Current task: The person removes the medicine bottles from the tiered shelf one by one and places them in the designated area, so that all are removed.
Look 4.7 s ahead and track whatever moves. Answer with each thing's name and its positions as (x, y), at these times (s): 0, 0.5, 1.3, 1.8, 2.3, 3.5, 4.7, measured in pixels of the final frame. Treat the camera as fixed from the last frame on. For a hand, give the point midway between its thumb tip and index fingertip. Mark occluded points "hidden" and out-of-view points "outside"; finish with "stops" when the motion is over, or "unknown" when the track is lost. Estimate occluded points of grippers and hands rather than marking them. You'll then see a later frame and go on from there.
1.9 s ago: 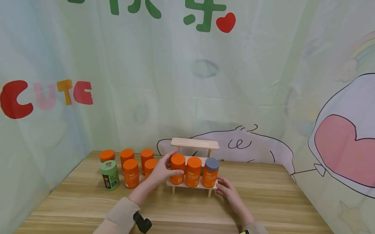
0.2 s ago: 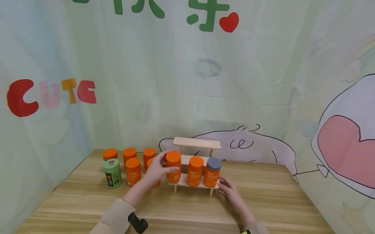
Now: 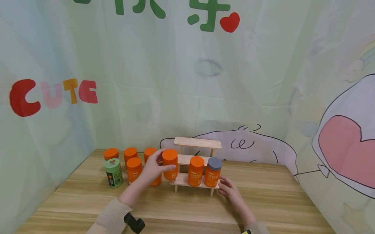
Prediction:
orange bottle with orange cap: (170, 164) (154, 165) (131, 175) (122, 178) (118, 183) stops
left hand: (166, 156) (151, 155) (127, 164) (118, 168) (115, 171) (113, 176) (114, 158)

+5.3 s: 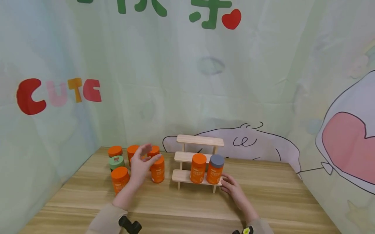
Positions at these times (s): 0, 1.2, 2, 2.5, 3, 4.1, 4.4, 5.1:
orange bottle with orange cap: (198, 168) (198, 168) (198, 168) (198, 168) (195, 167) (171, 166) (163, 167) (149, 171)
left hand: (150, 148) (193, 156) (195, 159) (194, 160) (192, 158) (167, 157) (159, 157) (145, 161)

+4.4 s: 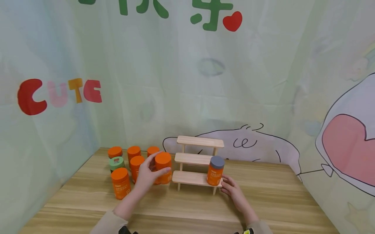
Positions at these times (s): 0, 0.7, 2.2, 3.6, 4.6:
orange bottle with orange cap: (163, 168) (149, 172) (146, 181) stops
left hand: (160, 158) (145, 162) (141, 171) (141, 169) (168, 153)

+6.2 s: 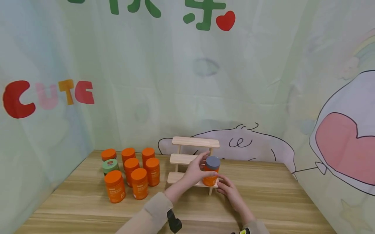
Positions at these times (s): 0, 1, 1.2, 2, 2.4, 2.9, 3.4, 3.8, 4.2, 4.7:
orange bottle with gray-blue cap: (211, 171) (210, 172) (210, 172) (200, 172) (189, 169) (173, 170) (164, 174) (159, 178) (159, 178) (160, 184)
left hand: (206, 160) (207, 162) (206, 163) (196, 162) (184, 160) (169, 160) (159, 164) (155, 167) (155, 169) (155, 174)

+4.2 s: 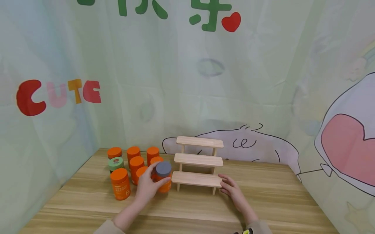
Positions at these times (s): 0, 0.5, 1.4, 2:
orange bottle with gray-blue cap: (163, 177) (164, 183) (164, 185) (164, 186)
left hand: (159, 168) (160, 173) stops

